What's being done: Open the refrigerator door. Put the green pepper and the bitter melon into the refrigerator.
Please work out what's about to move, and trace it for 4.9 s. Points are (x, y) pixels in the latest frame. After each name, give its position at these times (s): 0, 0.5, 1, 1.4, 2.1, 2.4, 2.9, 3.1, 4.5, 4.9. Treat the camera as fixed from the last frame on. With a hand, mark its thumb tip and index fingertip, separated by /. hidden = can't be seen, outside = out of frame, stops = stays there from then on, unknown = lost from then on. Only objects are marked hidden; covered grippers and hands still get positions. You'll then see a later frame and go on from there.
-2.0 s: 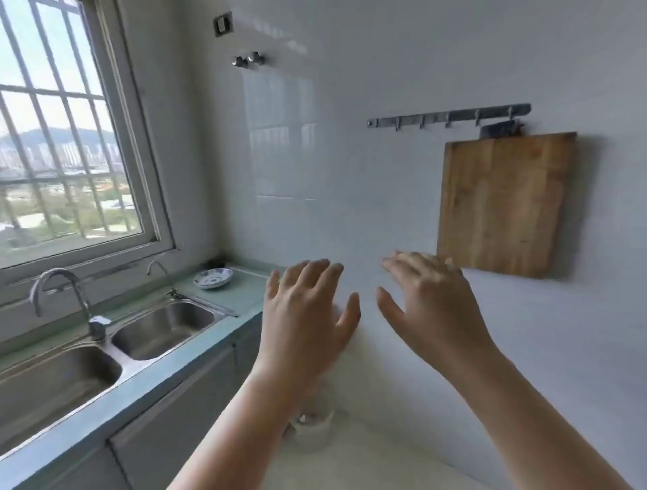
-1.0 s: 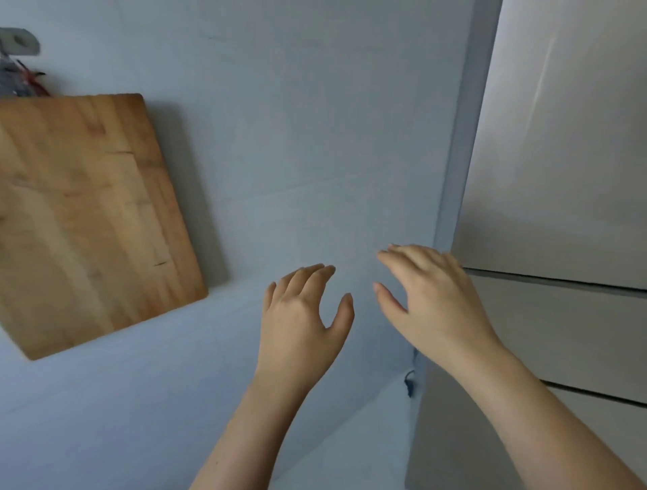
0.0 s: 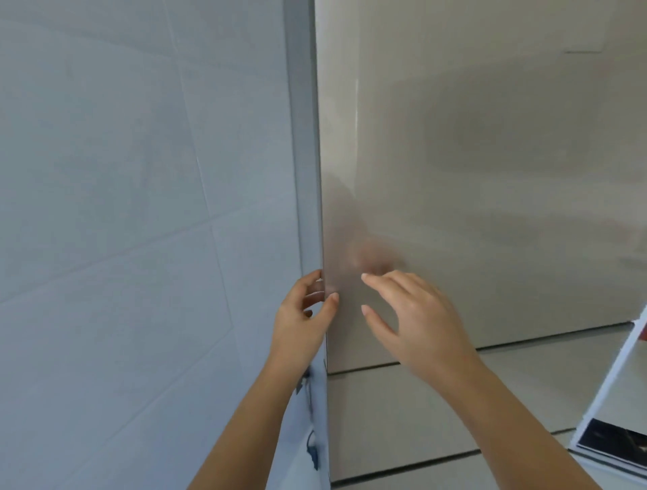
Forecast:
upper refrigerator door: (480, 172) (487, 166) (543, 238) outside hidden hidden hidden outside outside outside
left hand: (336, 295)/(329, 271) (338, 301)/(331, 281) (413, 433)/(399, 377) outside unknown
right hand: (367, 302)/(368, 279) (371, 320)/(373, 291) (422, 463)/(434, 373) outside unknown

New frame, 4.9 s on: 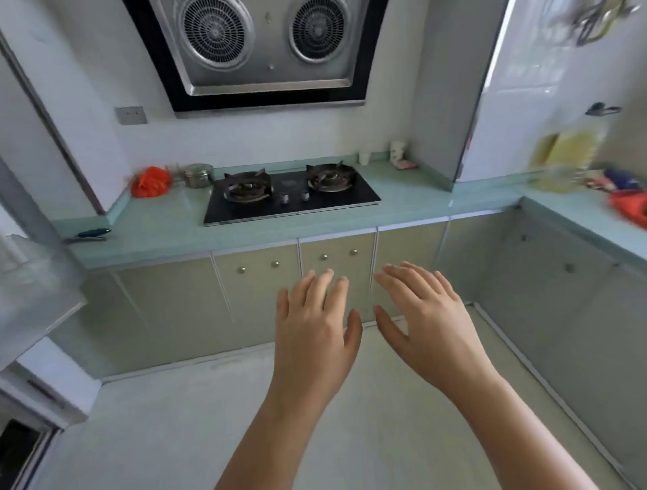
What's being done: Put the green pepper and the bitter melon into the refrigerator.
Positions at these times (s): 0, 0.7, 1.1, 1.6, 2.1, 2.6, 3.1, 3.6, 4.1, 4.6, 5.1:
left hand: (352, 308)/(340, 283) outside (634, 231)/(624, 223) (604, 190)/(599, 187) outside outside outside outside outside outside outside
right hand: (378, 302)/(378, 277) outside outside (634, 185)/(637, 185) outside outside outside outside outside outside outside

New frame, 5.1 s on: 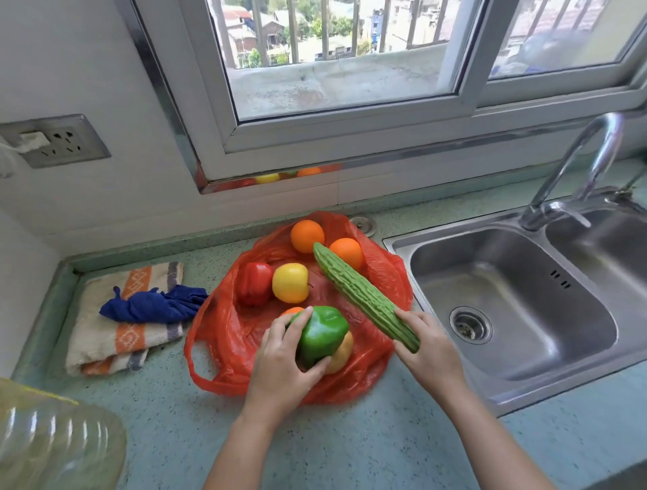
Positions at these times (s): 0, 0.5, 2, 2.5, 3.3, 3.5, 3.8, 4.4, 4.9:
green bell pepper: (320, 333) (429, 354) hidden hidden hidden hidden hidden hidden hidden
green bitter melon: (365, 296) (461, 309) hidden hidden hidden hidden hidden hidden hidden
left hand: (333, 360)/(313, 305) (440, 386)/(422, 316) unknown
right hand: (394, 342)/(393, 309) (490, 381)/(500, 341) unknown

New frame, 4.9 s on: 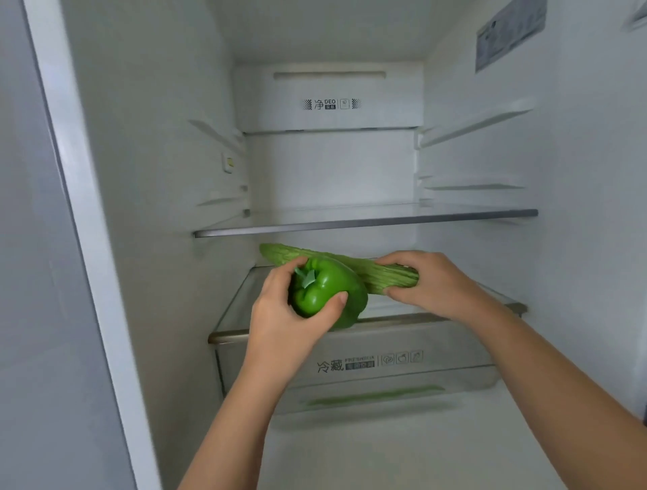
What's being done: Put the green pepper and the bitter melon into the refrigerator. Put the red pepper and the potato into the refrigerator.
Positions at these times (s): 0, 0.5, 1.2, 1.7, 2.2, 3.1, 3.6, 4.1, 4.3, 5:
green bell pepper: (328, 291) (328, 265) (339, 260) (340, 260) (338, 264) (338, 264) hidden hidden hidden hidden
green bitter melon: (349, 268) (358, 262) (367, 262) (371, 262) (368, 266) (368, 266) hidden hidden hidden hidden
left hand: (348, 296)/(315, 256) (336, 262)/(321, 241) (346, 263)/(330, 236) (346, 267)/(317, 234) (339, 292)/(318, 257) outside unknown
right hand: (386, 289)/(371, 264) (383, 272)/(372, 253) (388, 269)/(381, 250) (390, 260)/(391, 241) (379, 277)/(380, 256) unknown

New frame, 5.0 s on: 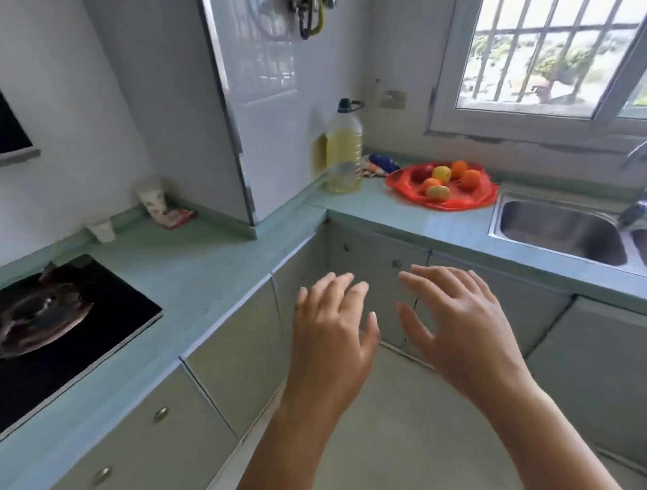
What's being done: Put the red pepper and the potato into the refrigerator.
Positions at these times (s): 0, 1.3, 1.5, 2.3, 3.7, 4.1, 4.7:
red bell pepper: (421, 174) (421, 174) (421, 174) (421, 174) (430, 170) (436, 162) (457, 146)
potato: (438, 192) (438, 192) (438, 192) (438, 192) (440, 188) (450, 177) (474, 164)
left hand: (369, 311)/(361, 285) (419, 157)/(419, 154) (417, 152)/(418, 150) (423, 171)/(422, 166) (433, 170)/(425, 163) (439, 164)/(431, 155) (456, 150)/(455, 141)
right hand: (403, 302)/(403, 281) (437, 153)/(442, 152) (435, 151)/(438, 147) (439, 185)/(440, 180) (437, 187)/(440, 181) (446, 176)/(450, 170) (466, 164)/(480, 158)

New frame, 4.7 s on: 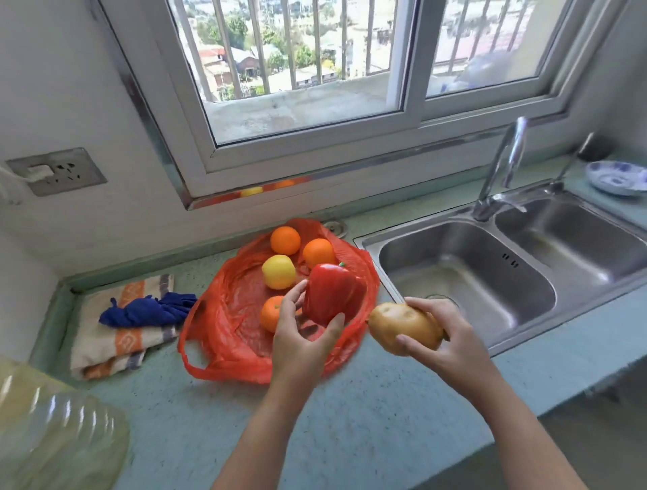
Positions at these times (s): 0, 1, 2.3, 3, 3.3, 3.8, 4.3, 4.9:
red bell pepper: (333, 294) outside hidden hidden hidden hidden hidden hidden
potato: (404, 328) outside hidden hidden hidden hidden hidden hidden
left hand: (349, 318)/(317, 280) outside unknown

